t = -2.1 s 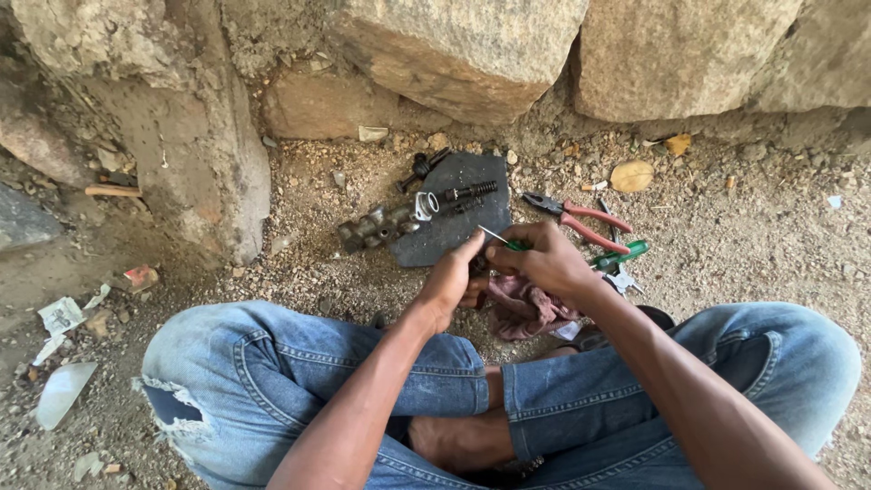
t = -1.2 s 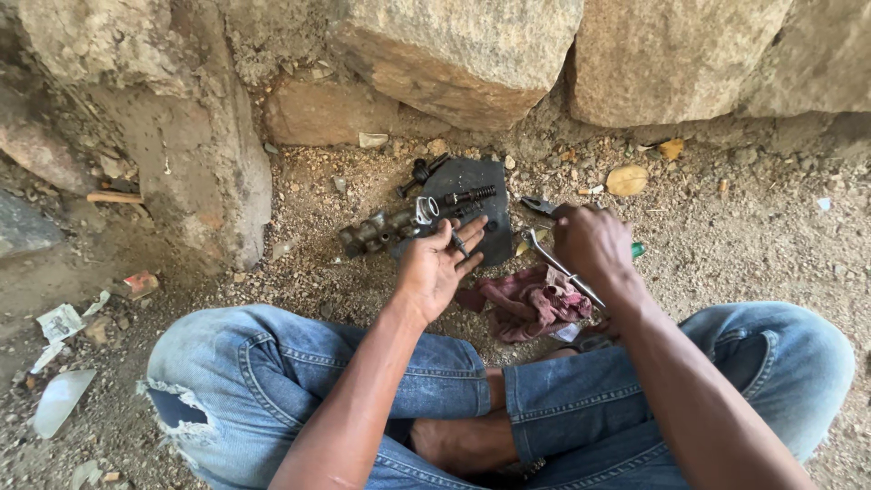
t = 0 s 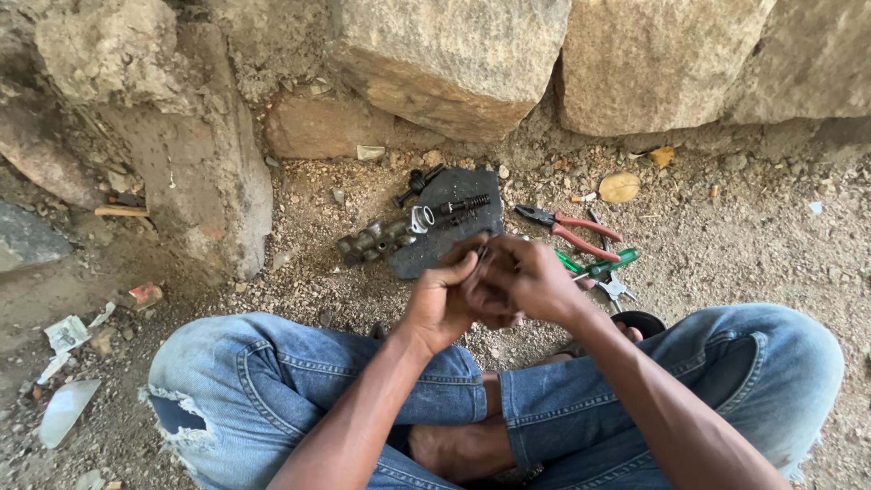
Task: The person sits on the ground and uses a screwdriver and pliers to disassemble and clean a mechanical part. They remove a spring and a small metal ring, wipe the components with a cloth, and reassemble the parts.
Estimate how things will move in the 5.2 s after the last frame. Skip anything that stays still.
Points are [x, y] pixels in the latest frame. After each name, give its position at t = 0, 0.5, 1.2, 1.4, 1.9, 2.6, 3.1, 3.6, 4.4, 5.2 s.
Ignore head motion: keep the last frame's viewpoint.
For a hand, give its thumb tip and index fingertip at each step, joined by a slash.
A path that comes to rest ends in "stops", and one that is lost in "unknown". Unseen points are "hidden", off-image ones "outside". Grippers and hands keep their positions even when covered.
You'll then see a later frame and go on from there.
maroon cloth rag: [493, 293] [539, 255] [498, 298] [501, 289] [507, 293] [512, 298] [502, 303] [485, 292] [490, 275] [541, 269]
small metal piston: [482, 259] [473, 261] [461, 264] [458, 265] [477, 255] hidden hidden hidden [462, 251] [457, 254]
left hand: [469, 255]/[482, 241] [422, 234]/[511, 249] [472, 245]/[484, 264] [472, 255]/[467, 263] [474, 258]/[477, 270] [476, 257]/[467, 255] [469, 245]/[471, 263] [465, 245]/[472, 265] [444, 237]/[456, 251] [441, 236]/[454, 254]
right hand: [486, 269]/[485, 253] [529, 217]/[536, 212] [492, 260]/[484, 246] [490, 272]/[498, 246] [494, 249]/[495, 249] [488, 247]/[482, 249] [485, 257]/[487, 258] [483, 283]/[489, 277] [506, 263]/[502, 243] [545, 237]/[543, 225]

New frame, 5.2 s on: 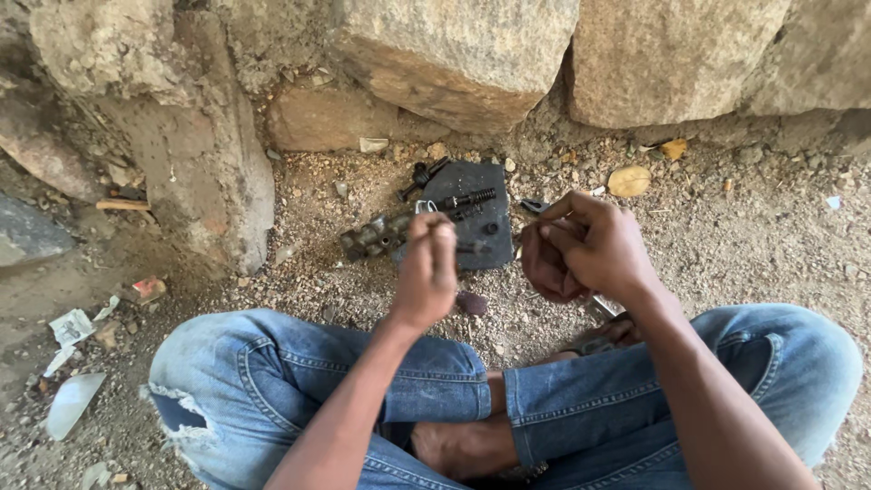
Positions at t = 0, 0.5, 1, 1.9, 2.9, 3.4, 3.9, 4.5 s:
maroon cloth rag: [547, 265] [485, 276] [530, 309] [516, 317] [537, 316] [480, 260] [500, 307] [532, 303]
small metal piston: [461, 249] [467, 253] [477, 254] [493, 254] [493, 251] hidden hidden hidden
left hand: [446, 230]/[459, 249] [447, 233]/[467, 244] [486, 260]/[478, 272] [501, 275]/[493, 277] [499, 267]/[483, 271] [465, 236]/[472, 256] [476, 241]/[479, 254] [476, 240]/[470, 260]
right hand: [552, 232]/[550, 220] [503, 261]/[500, 252] [499, 278]/[492, 280] [499, 251]/[497, 227] [490, 256]/[488, 250] [484, 264]/[486, 241] [495, 253]/[495, 251] [496, 247]/[488, 248]

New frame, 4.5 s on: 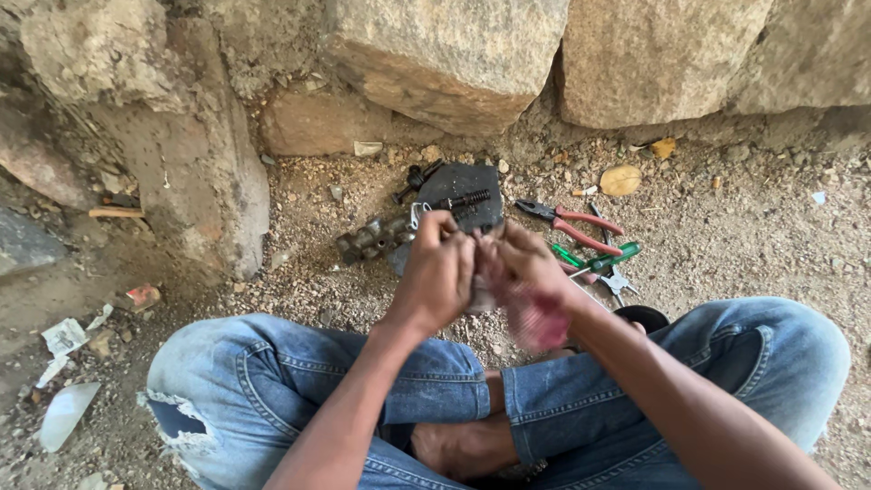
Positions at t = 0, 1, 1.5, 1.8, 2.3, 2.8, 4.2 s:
maroon cloth rag: [528, 302] [504, 279] [505, 262] [506, 248] [533, 239] [471, 264] [510, 309]
small metal piston: hidden [465, 244] [452, 237] [444, 232] [432, 225] hidden hidden
left hand: [471, 241]/[466, 261] [448, 230]/[449, 244] [491, 271]/[499, 264] [468, 235]/[467, 239] [444, 227]/[462, 220] [475, 284]/[483, 284] [492, 269]/[482, 265]
right hand: [491, 247]/[484, 249] [502, 227]/[489, 221] [511, 218]/[515, 212] [513, 212]/[524, 209] [549, 209]/[543, 198] [480, 279]/[473, 260] [498, 240]/[492, 247]

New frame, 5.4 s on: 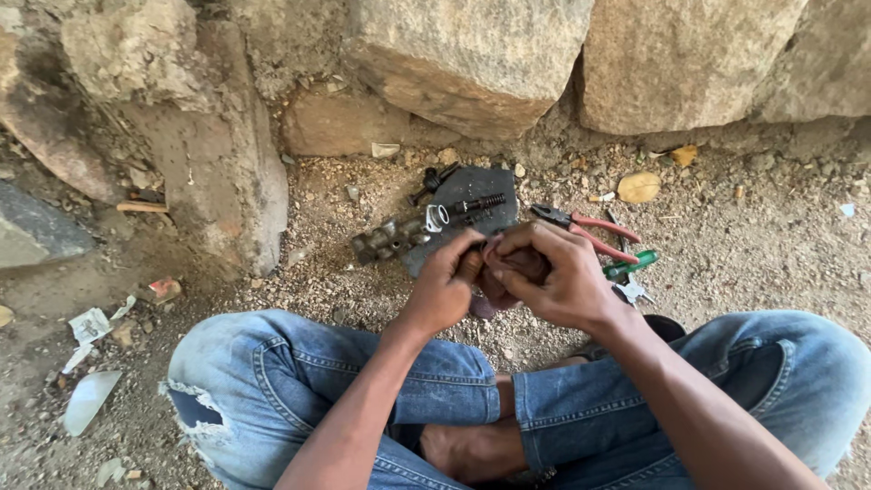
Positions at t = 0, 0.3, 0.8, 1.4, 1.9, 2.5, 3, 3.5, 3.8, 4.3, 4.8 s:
maroon cloth rag: [509, 272] [504, 289] [532, 273] [527, 260] [502, 308] [565, 267] [485, 275] [523, 276] [667, 255] [623, 234] [623, 234]
small metal piston: hidden [475, 273] [470, 258] [464, 240] [485, 264] [465, 239] [474, 251] [483, 265] [434, 227] [448, 235] [454, 230]
small dark sandpaper scrap: [482, 308] [482, 308] [482, 308] [482, 308] [482, 308] [482, 308] [482, 308] [482, 308] [482, 308] [479, 302] [510, 277]
left hand: [481, 259]/[499, 249] [475, 279]/[492, 261] [466, 287]/[486, 266] [464, 244]/[477, 237] [481, 270]/[483, 254] [465, 247]/[479, 246] [460, 238]/[491, 236] [480, 248]/[509, 253] [426, 203]/[450, 211] [432, 212]/[445, 226] [437, 208]/[461, 215]
right hand: [503, 273]/[501, 247] [506, 268]/[505, 253] [505, 278]/[505, 272] [519, 251]/[517, 242] [499, 260]/[494, 263] [555, 224]/[548, 208] [476, 274]/[471, 232] [527, 214]/[527, 188] [584, 238]/[567, 231] [478, 306]/[489, 292] [512, 283]/[494, 273]

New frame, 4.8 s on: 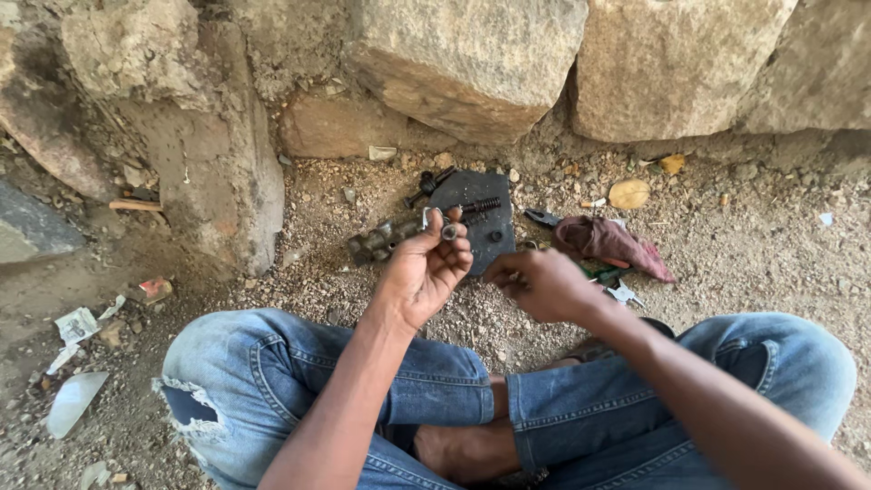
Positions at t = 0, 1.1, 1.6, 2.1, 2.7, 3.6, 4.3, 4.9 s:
small metal piston: [449, 233] [473, 224] [482, 232] [468, 228] [465, 223] [469, 222] [477, 228] [477, 224]
small dark sandpaper scrap: [505, 279] [528, 215] [498, 224] [493, 226] [489, 220] [491, 221] [494, 218] [492, 212]
left hand: [432, 211]/[456, 218] [469, 222]/[472, 206] [478, 231]/[479, 223] [473, 232]/[471, 222] [475, 226]/[472, 217] [476, 228]/[475, 220] [481, 229]/[480, 218] [469, 225]/[467, 209]
right hand: [506, 286]/[488, 276] [543, 209]/[534, 203] [507, 236]/[500, 232] [521, 237]/[494, 245] [520, 227]/[490, 236] [526, 234]/[498, 243] [522, 223]/[500, 228] [508, 227]/[501, 219]

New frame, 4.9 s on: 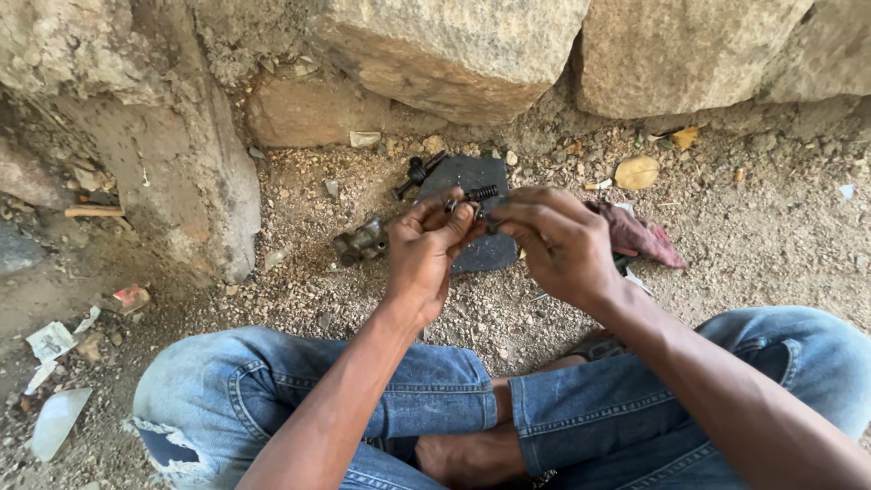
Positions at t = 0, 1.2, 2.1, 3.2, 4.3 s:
small metal piston: [474, 214] [470, 215] [491, 231] stops
small dark sandpaper scrap: [491, 222] hidden [507, 238] stops
left hand: [465, 215]/[462, 197] [469, 218]/[473, 208] [483, 234]/[480, 217] [485, 234]/[481, 220] [487, 230]/[483, 224]
right hand: [508, 220]/[500, 212] [530, 225]/[497, 235] [498, 247]/[540, 236] [499, 245]/[538, 241] [498, 244]/[534, 247]

